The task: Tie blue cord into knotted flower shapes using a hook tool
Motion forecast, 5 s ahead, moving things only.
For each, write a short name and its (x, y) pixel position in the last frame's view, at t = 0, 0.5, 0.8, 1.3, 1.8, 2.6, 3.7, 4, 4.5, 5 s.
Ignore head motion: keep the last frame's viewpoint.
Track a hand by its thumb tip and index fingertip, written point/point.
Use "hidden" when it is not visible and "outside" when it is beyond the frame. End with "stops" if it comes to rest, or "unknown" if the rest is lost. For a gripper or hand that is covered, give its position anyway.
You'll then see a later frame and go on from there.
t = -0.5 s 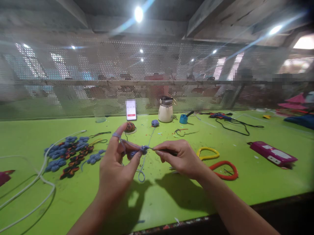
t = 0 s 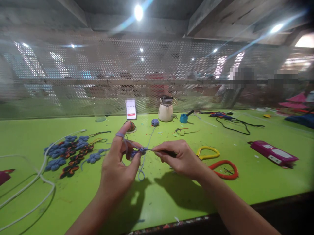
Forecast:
blue crocheted cord flower: (139, 152) (140, 153) (141, 152) (142, 153) (140, 152) (142, 152) (146, 155) stops
right hand: (158, 154)/(151, 154) (159, 153)/(150, 152) (157, 152)/(145, 143) (154, 154)/(145, 146) stops

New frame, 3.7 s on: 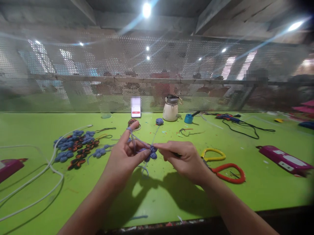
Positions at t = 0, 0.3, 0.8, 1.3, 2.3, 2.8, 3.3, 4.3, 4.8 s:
left hand: (153, 149)/(138, 124) (152, 150)/(131, 120) (153, 150)/(131, 121) (153, 150)/(136, 123) (152, 156)/(145, 125) (154, 149)/(137, 123) (152, 148)/(138, 127) (149, 148)/(136, 125) (148, 146)/(139, 126)
right hand: (163, 153)/(151, 147) (159, 152)/(151, 144) (158, 152)/(151, 146) (158, 152)/(151, 146) (155, 156)/(151, 156) (158, 148)/(154, 146) (159, 150)/(153, 145) (162, 152)/(156, 151) (162, 154)/(156, 152)

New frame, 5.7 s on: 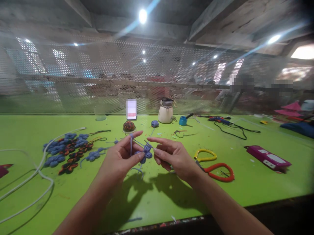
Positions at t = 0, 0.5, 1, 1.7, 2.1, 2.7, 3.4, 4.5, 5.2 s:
blue crocheted cord flower: (146, 153) (147, 153) (147, 152) (145, 154) (144, 156) (145, 159) (144, 153) (137, 159) (142, 154)
dark-handled crochet hook: (156, 151) (158, 153) (159, 157) (158, 153) (159, 153) (161, 157) (158, 154) (156, 158) (154, 153)
left hand: (148, 151)/(142, 133) (149, 152)/(141, 131) (146, 156)/(153, 136) (145, 152)/(144, 137) (145, 154)/(146, 139) (146, 156)/(148, 143) (142, 154)/(151, 141) (138, 155)/(138, 150) (143, 150)/(144, 139)
right hand: (154, 151)/(146, 139) (154, 151)/(147, 144) (153, 150)/(146, 142) (155, 152)/(147, 143) (158, 156)/(147, 150) (162, 158)/(147, 156) (156, 157)/(145, 153) (155, 163)/(141, 156) (152, 154)/(143, 146)

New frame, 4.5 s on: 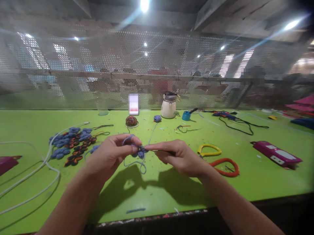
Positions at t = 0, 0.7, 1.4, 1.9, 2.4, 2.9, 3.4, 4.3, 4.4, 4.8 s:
blue crocheted cord flower: (140, 152) (145, 147) (144, 153) (148, 148) (143, 149) stops
left hand: (141, 148)/(141, 143) (145, 144)/(147, 133) (149, 151)/(148, 130) (151, 145)/(147, 128) (145, 145)/(143, 129) (144, 145)/(141, 131) (145, 146)/(142, 132) (145, 146)/(142, 135) stops
right hand: (159, 157)/(144, 149) (155, 148)/(146, 139) (151, 152)/(144, 147) (153, 145)/(150, 143) (154, 148)/(149, 142) (156, 149)/(150, 145) (157, 150)/(151, 147) (157, 150)/(151, 149) stops

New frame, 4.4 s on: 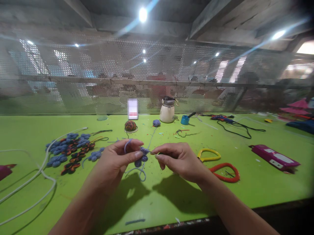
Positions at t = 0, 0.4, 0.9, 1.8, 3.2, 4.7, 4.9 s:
left hand: (145, 153)/(141, 144) (145, 152)/(142, 141) (147, 153)/(144, 137) (149, 152)/(135, 125) (147, 153)/(144, 137) (144, 155)/(147, 143) (145, 154)/(148, 144)
right hand: (156, 158)/(151, 157) (156, 158)/(151, 157) (156, 157)/(151, 158) (154, 154)/(146, 141) (158, 157)/(147, 151) (166, 163)/(148, 154) (163, 163)/(148, 155)

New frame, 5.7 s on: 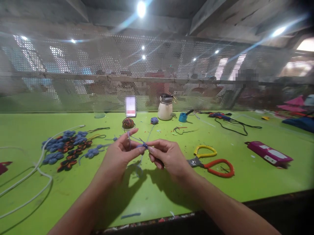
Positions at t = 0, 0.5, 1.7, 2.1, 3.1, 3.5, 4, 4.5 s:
blue crocheted cord flower: (144, 148) (142, 149) (138, 151) (142, 148) (142, 149) (141, 152) (141, 155) (143, 155)
dark-handled crochet hook: (152, 152) (152, 149) (150, 147) (156, 147) (155, 147) (157, 148) (155, 152) (153, 154)
left hand: (147, 146)/(137, 130) (144, 148)/(138, 130) (139, 144)/(137, 134) (140, 147)/(136, 130) (140, 147)/(137, 129) (139, 148)/(138, 131) (143, 147)/(141, 136) (145, 151)/(143, 138)
right hand: (147, 148)/(144, 147) (150, 150)/(142, 147) (159, 159)/(143, 143) (155, 149)/(144, 140) (153, 148)/(145, 139) (156, 151)/(145, 145) (166, 155)/(146, 151) (167, 160)/(145, 152)

